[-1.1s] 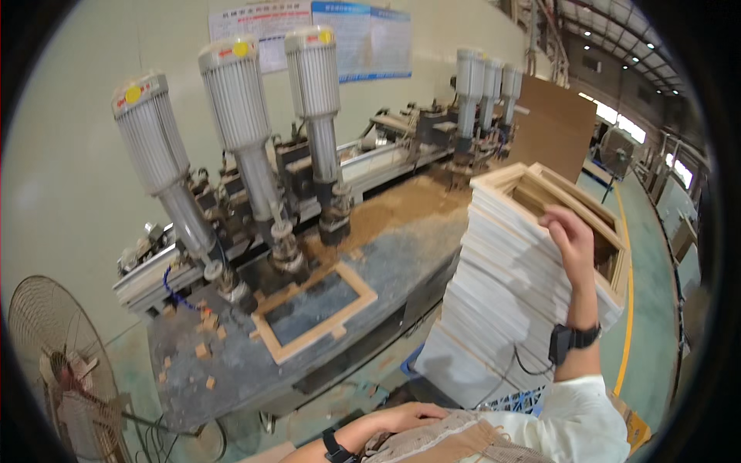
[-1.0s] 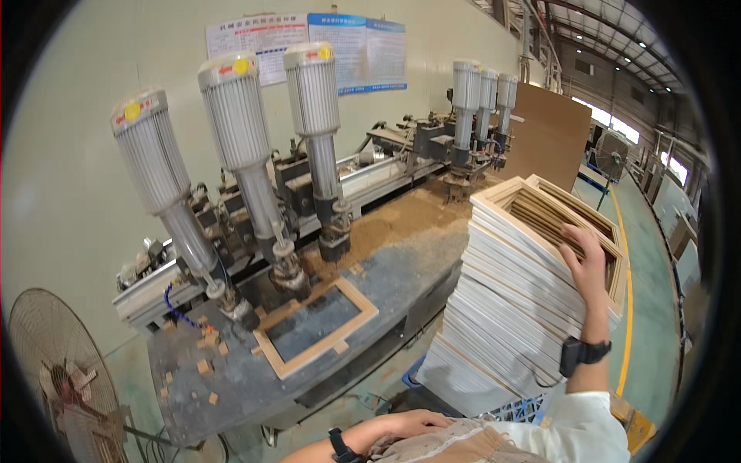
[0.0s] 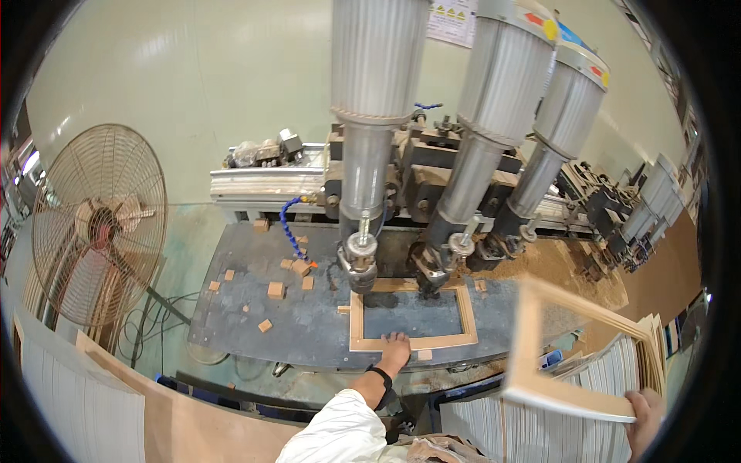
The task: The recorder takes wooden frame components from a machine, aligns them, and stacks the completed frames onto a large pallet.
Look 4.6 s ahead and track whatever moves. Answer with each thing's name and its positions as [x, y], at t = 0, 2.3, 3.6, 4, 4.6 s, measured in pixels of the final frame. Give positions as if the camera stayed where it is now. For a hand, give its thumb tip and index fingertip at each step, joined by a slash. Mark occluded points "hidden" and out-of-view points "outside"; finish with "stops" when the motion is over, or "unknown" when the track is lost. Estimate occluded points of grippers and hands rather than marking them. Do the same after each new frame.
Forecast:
rectangular wooden frame: [412, 316] [439, 331] [446, 344] [433, 326] [422, 313]
rectangular wooden frame: [582, 351] [415, 412] [434, 395] stops
left hand: [408, 352]/[406, 337] [341, 441]/[342, 400] [394, 367]/[407, 353] [428, 352]/[434, 335] [408, 351]/[412, 339]
right hand: [608, 421]/[624, 393] [429, 427]/[435, 416] [449, 431]/[452, 415] [449, 439]/[453, 427] [452, 440]/[453, 430]

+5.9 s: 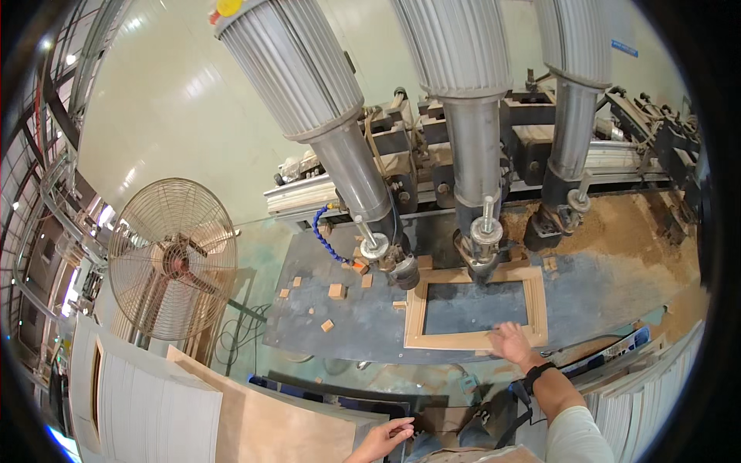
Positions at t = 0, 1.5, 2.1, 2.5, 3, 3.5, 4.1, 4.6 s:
rectangular wooden frame: [476, 308] [477, 305] [477, 305] [477, 305] [480, 304] [489, 327] [324, 435] [236, 424]
rectangular wooden frame: hidden hidden hidden hidden hidden [501, 371] [473, 310] [465, 307]
left hand: [408, 432]/[410, 420] [463, 367]/[464, 334] [465, 372]/[463, 338] [465, 370]/[463, 334] [468, 365]/[466, 335] [472, 373]/[474, 362] outside outside

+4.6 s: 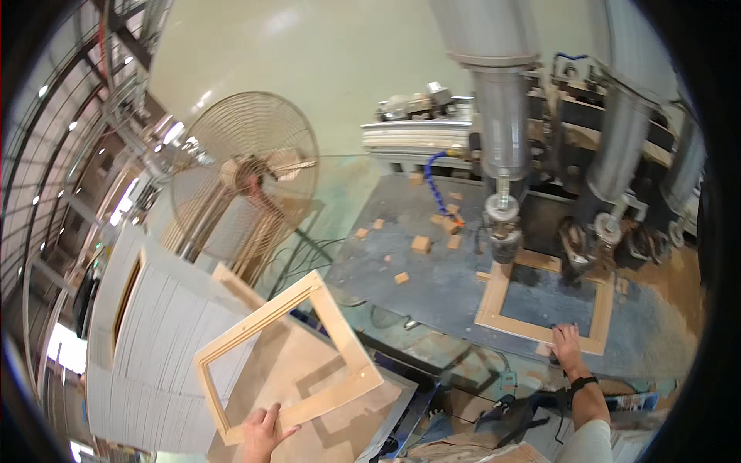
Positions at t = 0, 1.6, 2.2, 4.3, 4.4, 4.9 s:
rectangular wooden frame: [548, 301] [551, 317] [543, 336] hidden hidden hidden
rectangular wooden frame: hidden hidden [580, 343] [554, 304] [549, 304] [505, 375]
left hand: [301, 427]/[279, 406] [384, 316]/[376, 295] [519, 374]/[527, 358] [493, 329]/[494, 303] [525, 346]/[533, 319] [468, 407]/[482, 395]

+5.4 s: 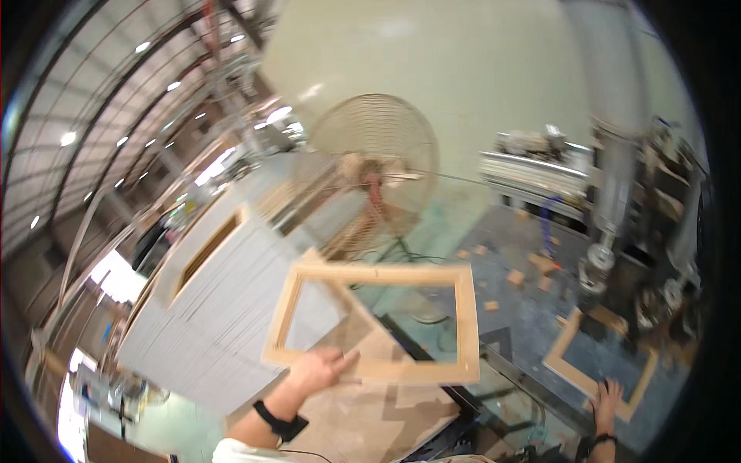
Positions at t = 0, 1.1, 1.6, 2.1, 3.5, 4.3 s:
rectangular wooden frame: [374, 321] [202, 250] hidden hidden hidden hidden
rectangular wooden frame: [602, 361] [599, 354] [601, 357] [546, 412] [197, 244] hidden
left hand: [352, 381]/[352, 355] [228, 270]/[214, 265] [569, 399]/[586, 373] [496, 439]/[511, 430] [199, 267]/[183, 265] unknown

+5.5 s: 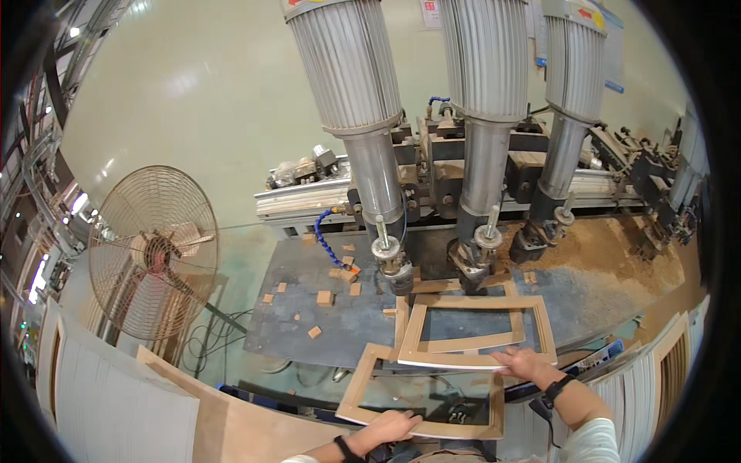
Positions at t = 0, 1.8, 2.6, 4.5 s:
rectangular wooden frame: [477, 331] [447, 320] [421, 392] hidden
left hand: [411, 435]/[419, 419] [178, 361]/[165, 353] [403, 430]/[413, 417] [431, 354]/[428, 333]

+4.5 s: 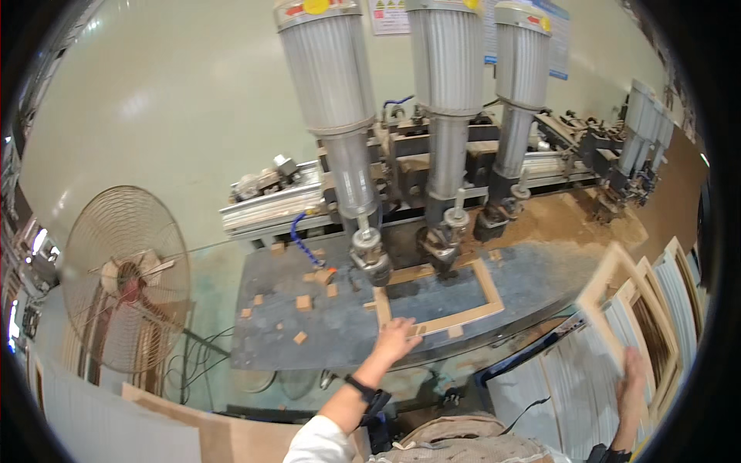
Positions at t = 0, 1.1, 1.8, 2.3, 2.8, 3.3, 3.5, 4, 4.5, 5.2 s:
rectangular wooden frame: [438, 297] [283, 431] hidden hidden hidden hidden hidden hidden hidden hidden
rectangular wooden frame: [631, 324] [440, 302] [427, 303] [433, 299] [433, 299] [433, 299] [433, 299] [438, 329] [340, 411] hidden
rectangular wooden frame: hidden hidden hidden hidden hidden [643, 316] [630, 318] [481, 308] [426, 300] [428, 300]
left hand: [420, 339]/[412, 321] outside/[279, 460] unknown
right hand: [627, 366]/[637, 346] [454, 344]/[450, 326] [440, 327]/[433, 313] [467, 324]/[459, 312] unknown

